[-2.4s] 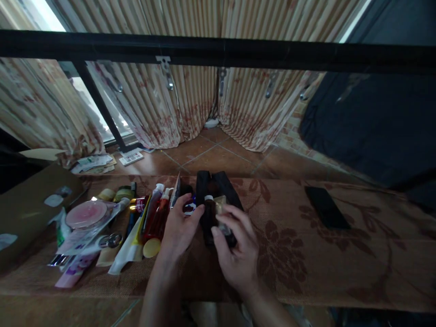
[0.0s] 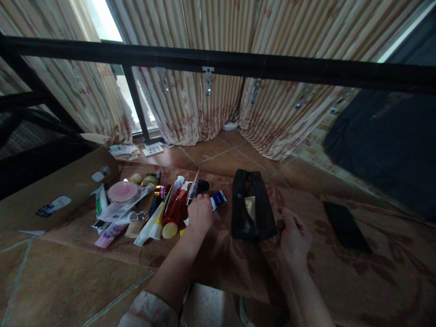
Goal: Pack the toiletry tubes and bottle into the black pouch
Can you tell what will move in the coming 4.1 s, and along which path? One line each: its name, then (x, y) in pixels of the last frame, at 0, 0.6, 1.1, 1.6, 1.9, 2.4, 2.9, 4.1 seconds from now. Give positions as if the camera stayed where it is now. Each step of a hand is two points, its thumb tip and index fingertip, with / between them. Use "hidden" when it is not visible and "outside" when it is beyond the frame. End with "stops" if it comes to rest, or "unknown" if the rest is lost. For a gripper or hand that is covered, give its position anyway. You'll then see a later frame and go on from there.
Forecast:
white and blue tube: (213, 203) (207, 190) (209, 199) (214, 195) (217, 201) (212, 208) (218, 210) (217, 207)
left hand: (205, 205)/(207, 202) (205, 191)/(206, 193) (212, 194)/(213, 191) (221, 196)/(217, 191) (218, 192)/(218, 195) (208, 185)/(236, 186) (209, 185)/(240, 183) (209, 185)/(236, 183)
right hand: (282, 209)/(281, 211) (278, 211)/(278, 211) (275, 211)/(272, 210) unknown

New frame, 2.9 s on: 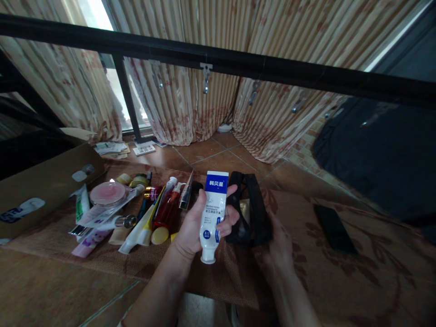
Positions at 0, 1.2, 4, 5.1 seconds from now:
left hand: (204, 188)/(236, 187) (204, 188)/(231, 186) (203, 188)/(229, 191) (203, 188)/(233, 195)

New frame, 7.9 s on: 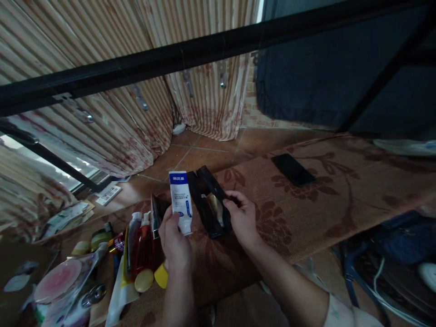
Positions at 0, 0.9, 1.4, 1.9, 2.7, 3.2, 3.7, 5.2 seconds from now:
white and blue tube: hidden (191, 202) (188, 200) (191, 199) (197, 200) (210, 205) stops

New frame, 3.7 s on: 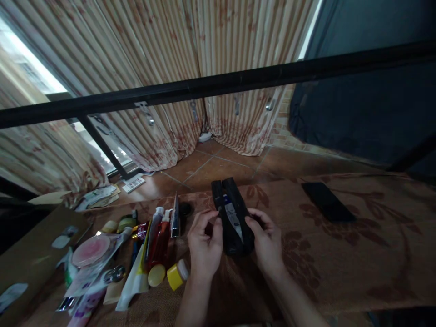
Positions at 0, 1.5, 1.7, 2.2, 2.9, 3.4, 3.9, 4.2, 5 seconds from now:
shiny silver tube: (176, 216) (178, 209) (175, 213) (186, 203) (192, 204) (197, 205) (202, 204) stops
left hand: (219, 220)/(221, 215) (184, 230)/(178, 221) (186, 227)/(182, 222) (198, 222)/(198, 207) (202, 222)/(202, 210) (206, 219)/(203, 217) (215, 231)/(210, 215) (215, 233)/(210, 217) (215, 233)/(209, 219)
right hand: (247, 216)/(246, 212) (246, 219)/(248, 212) (245, 219)/(248, 212) (246, 218)/(246, 212) (246, 219)/(246, 212) (244, 219)/(244, 212) (254, 221)/(252, 210) stops

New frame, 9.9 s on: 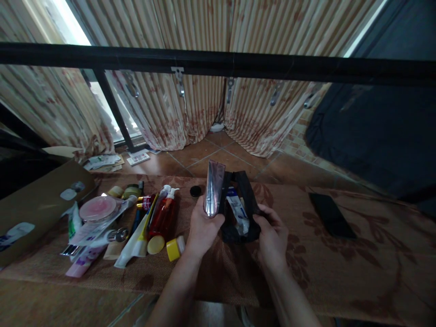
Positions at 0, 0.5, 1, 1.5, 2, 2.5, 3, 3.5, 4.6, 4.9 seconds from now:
left hand: (221, 216)/(218, 202) (222, 217)/(219, 203) (221, 216)/(219, 203) (222, 216)/(219, 203) (223, 216)/(219, 203) (223, 216)/(220, 203) (224, 215)/(220, 203) (225, 212)/(220, 202) (212, 201)/(211, 204) (211, 202)/(212, 203)

